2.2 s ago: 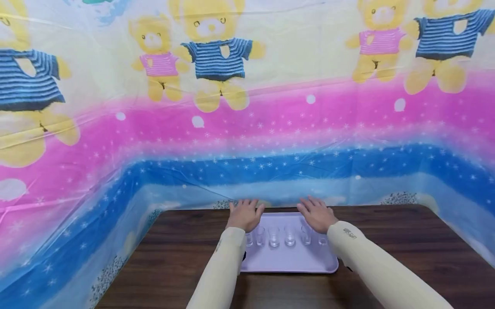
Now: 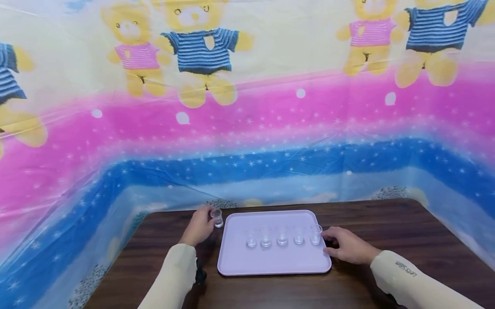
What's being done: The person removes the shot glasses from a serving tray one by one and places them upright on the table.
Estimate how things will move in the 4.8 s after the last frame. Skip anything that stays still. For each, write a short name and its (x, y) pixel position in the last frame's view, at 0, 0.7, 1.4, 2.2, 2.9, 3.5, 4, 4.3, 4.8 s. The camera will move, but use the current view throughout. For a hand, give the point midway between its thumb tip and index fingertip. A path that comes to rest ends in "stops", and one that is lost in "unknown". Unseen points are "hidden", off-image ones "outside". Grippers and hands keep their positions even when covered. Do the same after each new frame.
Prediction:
clear shot glass: (251, 238) (251, 238) (251, 238) (251, 238) (251, 238) (252, 237) (238, 232) (224, 231) (210, 232)
left hand: (215, 213) (210, 209) (209, 201) (240, 219) (245, 226) (247, 228) (235, 222) (221, 222) (207, 223)

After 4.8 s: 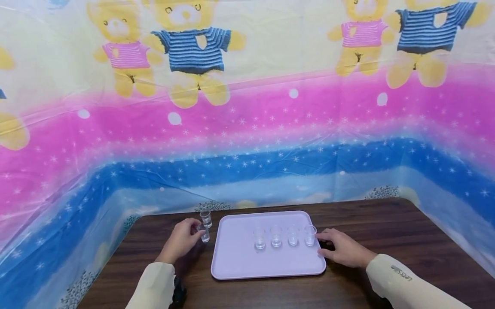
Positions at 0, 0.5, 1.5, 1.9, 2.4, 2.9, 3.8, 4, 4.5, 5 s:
clear shot glass: (260, 240) (260, 240) (260, 240) (260, 240) (260, 240) (260, 240) (255, 234) (243, 229) (211, 226) (198, 236)
left hand: (200, 225) (201, 220) (216, 216) (229, 221) (244, 226) (255, 228) (250, 224) (240, 221) (209, 220) (195, 227)

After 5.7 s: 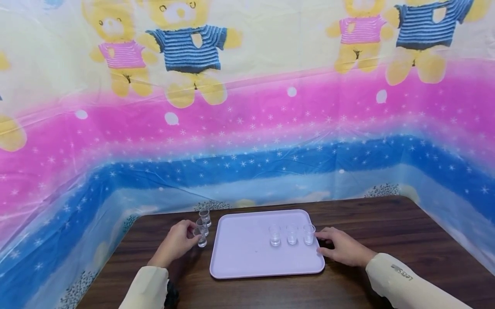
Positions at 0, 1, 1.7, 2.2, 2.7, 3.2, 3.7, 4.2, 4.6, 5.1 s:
clear shot glass: (275, 237) (275, 237) (275, 237) (275, 237) (273, 236) (264, 233) (232, 235) (206, 240) (196, 246) (196, 247)
left hand: (197, 228) (231, 220) (264, 225) (269, 226) (268, 228) (259, 225) (229, 226) (203, 231) (193, 238) (193, 238)

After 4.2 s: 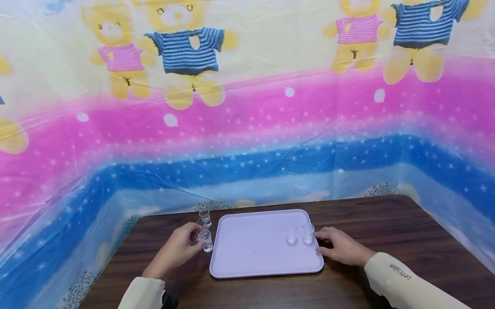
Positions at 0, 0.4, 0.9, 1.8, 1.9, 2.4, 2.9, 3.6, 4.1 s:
clear shot glass: (206, 241) (195, 248) stops
left hand: (202, 232) (193, 239) (193, 239) (226, 227) (234, 226) (264, 226) (276, 226) (286, 225) (282, 224)

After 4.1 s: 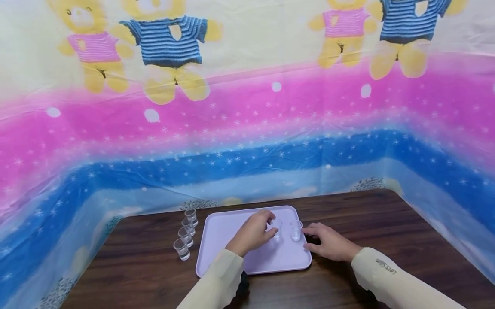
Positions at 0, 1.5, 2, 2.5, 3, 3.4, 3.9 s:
clear shot glass: (276, 230) (209, 242) (183, 255) (178, 264) stops
left hand: (270, 222) (206, 234) (181, 245) (175, 255) (174, 253) (187, 244) (204, 245)

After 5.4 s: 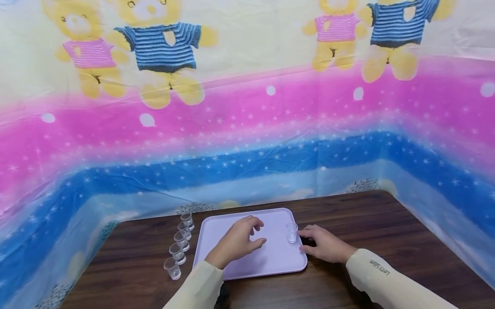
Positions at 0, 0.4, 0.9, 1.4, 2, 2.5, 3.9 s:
clear shot glass: (292, 233) (292, 233) (292, 232) (289, 230) (263, 235) (231, 252) (166, 293)
left hand: (260, 230) (276, 227) (289, 226) (286, 224) (262, 228) (232, 244) (165, 284)

